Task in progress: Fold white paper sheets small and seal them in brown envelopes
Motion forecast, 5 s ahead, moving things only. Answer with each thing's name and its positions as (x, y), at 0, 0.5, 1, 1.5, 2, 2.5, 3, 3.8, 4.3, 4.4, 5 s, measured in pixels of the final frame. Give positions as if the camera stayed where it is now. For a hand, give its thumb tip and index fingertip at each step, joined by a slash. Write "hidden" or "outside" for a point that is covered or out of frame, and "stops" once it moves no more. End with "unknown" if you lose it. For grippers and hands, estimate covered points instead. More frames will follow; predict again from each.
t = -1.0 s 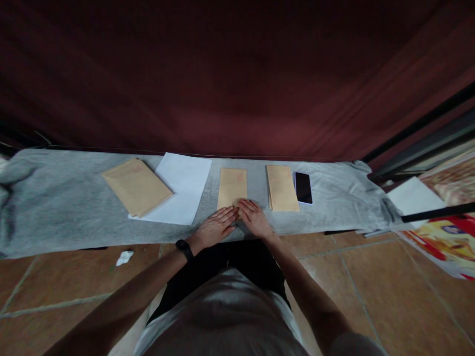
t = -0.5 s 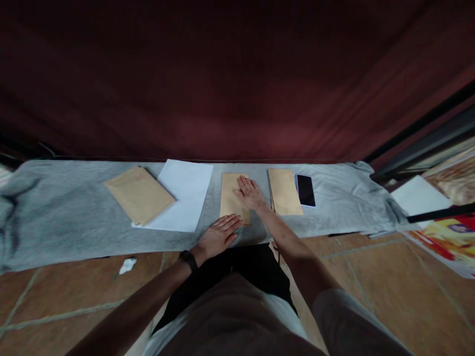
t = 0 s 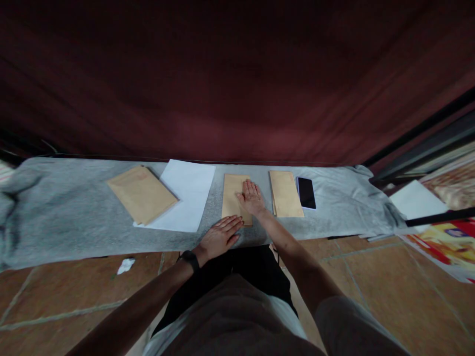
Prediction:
left hand: (238, 237)/(245, 224) (238, 237)/(245, 224) (235, 232)/(242, 224) (228, 225)/(234, 219) (229, 232)/(236, 222) (232, 239)/(233, 223) (247, 239)/(248, 223) (233, 235)/(234, 220) (245, 195)/(247, 184) (246, 190)/(248, 180) (246, 209)/(249, 198)
right hand: (239, 194)/(245, 183) (233, 195)/(235, 183) (234, 207)/(227, 206) (245, 220)/(240, 218) (234, 238)/(231, 224) (246, 235)/(244, 223) (250, 235)/(247, 223) (240, 238)/(238, 225) stops

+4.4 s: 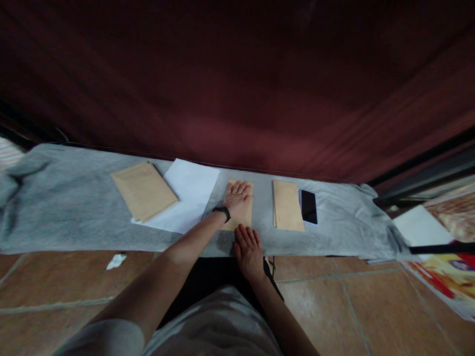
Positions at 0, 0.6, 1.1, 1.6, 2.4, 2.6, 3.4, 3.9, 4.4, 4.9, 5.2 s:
brown envelope: (239, 206) (239, 206) (239, 206) (239, 206) (239, 195) (247, 190) (240, 212) stops
left hand: (248, 198)/(251, 187) (247, 217)/(250, 206) (237, 253)/(236, 230) (233, 248)/(228, 230) (245, 223)/(240, 207) (240, 219)/(235, 210) (226, 227)/(227, 218) (252, 201)/(253, 190) (250, 224)/(254, 211) (244, 254)/(249, 235) (237, 259)/(242, 240)
right hand: (237, 244)/(236, 230) (238, 245)/(237, 231) (239, 247)/(238, 232) (245, 247)/(245, 232) (250, 229)/(246, 225) (252, 221)/(248, 226) (242, 244)/(243, 227) (240, 244)/(243, 226) (244, 244)/(243, 229) (251, 251)/(248, 236) (255, 249)/(251, 237)

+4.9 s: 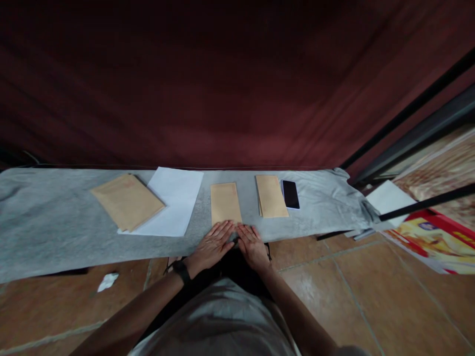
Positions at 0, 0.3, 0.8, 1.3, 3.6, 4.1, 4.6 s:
brown envelope: (226, 206) (226, 206) (225, 204) (252, 192) (272, 193) stops
left hand: (233, 245)/(236, 227) (227, 251)/(230, 233) (226, 245)/(229, 228) (222, 244)/(222, 226) unknown
right hand: (240, 242)/(235, 228) (243, 239)/(239, 229) (237, 222)/(236, 225) (255, 212)/(257, 218) (286, 211)/(283, 210) stops

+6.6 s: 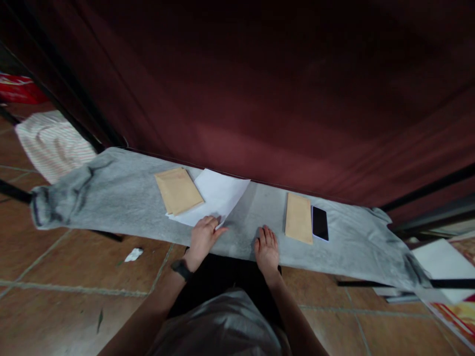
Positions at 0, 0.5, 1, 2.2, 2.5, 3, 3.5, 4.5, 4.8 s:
white paper sheet: (212, 199) (247, 221) (258, 220) (259, 220) (259, 208) (273, 184) (259, 219) (255, 223) (255, 223)
left hand: (224, 226)/(217, 232) (267, 261)/(269, 262) (256, 248)/(254, 232) (253, 204)/(247, 204) (255, 200)/(251, 200) (253, 184)/(248, 182) (233, 221)/(244, 220) (270, 220)/(272, 210) (259, 204)/(257, 195)
right hand: (259, 241)/(260, 230) (268, 234)/(265, 233) (277, 234)/(280, 222) (267, 244)/(271, 231) (280, 230)/(284, 222) (296, 199)/(295, 194) (279, 239)/(277, 226) (277, 262)/(267, 242) (276, 261)/(268, 241)

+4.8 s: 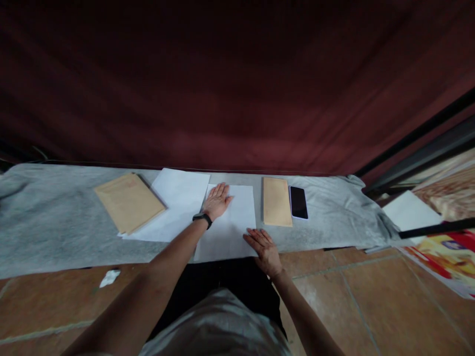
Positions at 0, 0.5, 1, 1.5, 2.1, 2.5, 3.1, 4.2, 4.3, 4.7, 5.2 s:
left hand: (231, 198)/(229, 188) (233, 251)/(239, 235) (200, 255)/(212, 248) (201, 255)/(206, 252) (206, 223)/(204, 230) (207, 211)/(206, 215) (208, 212)/(207, 213) (227, 219)/(229, 205) (227, 221)/(230, 205) (226, 216)/(225, 203) (233, 211)/(231, 199)
right hand: (256, 255)/(244, 237) (252, 253)/(244, 238) (259, 256)/(246, 249) (259, 250)/(254, 248) (255, 225)/(256, 228) (251, 220)/(260, 211) (250, 220)/(254, 212) (231, 213)/(233, 202) (224, 212)/(225, 201) (235, 213)/(240, 201) (239, 214)/(247, 202)

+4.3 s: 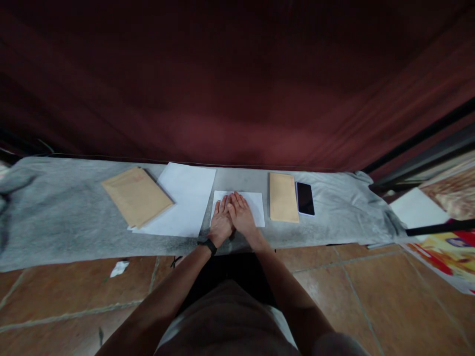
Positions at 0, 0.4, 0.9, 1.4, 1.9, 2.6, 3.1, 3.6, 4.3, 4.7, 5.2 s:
left hand: (234, 216)/(237, 200) (233, 211)/(232, 198) (240, 206)/(238, 194) (231, 207)/(225, 194) (229, 208)/(228, 195) (233, 215)/(230, 202) (233, 231)/(229, 214) (229, 232)/(221, 215) (242, 218)/(244, 208) (237, 208)/(236, 196) (231, 227)/(230, 212)
right hand: (231, 207)/(232, 196) (242, 208)/(247, 196) (246, 209)/(254, 197) (246, 208)/(253, 197) (233, 208)/(236, 198) (243, 213)/(252, 201) (244, 215)/(253, 202) (251, 236)/(261, 221) (247, 218)/(248, 208) (243, 206)/(247, 196) (246, 202)/(248, 194)

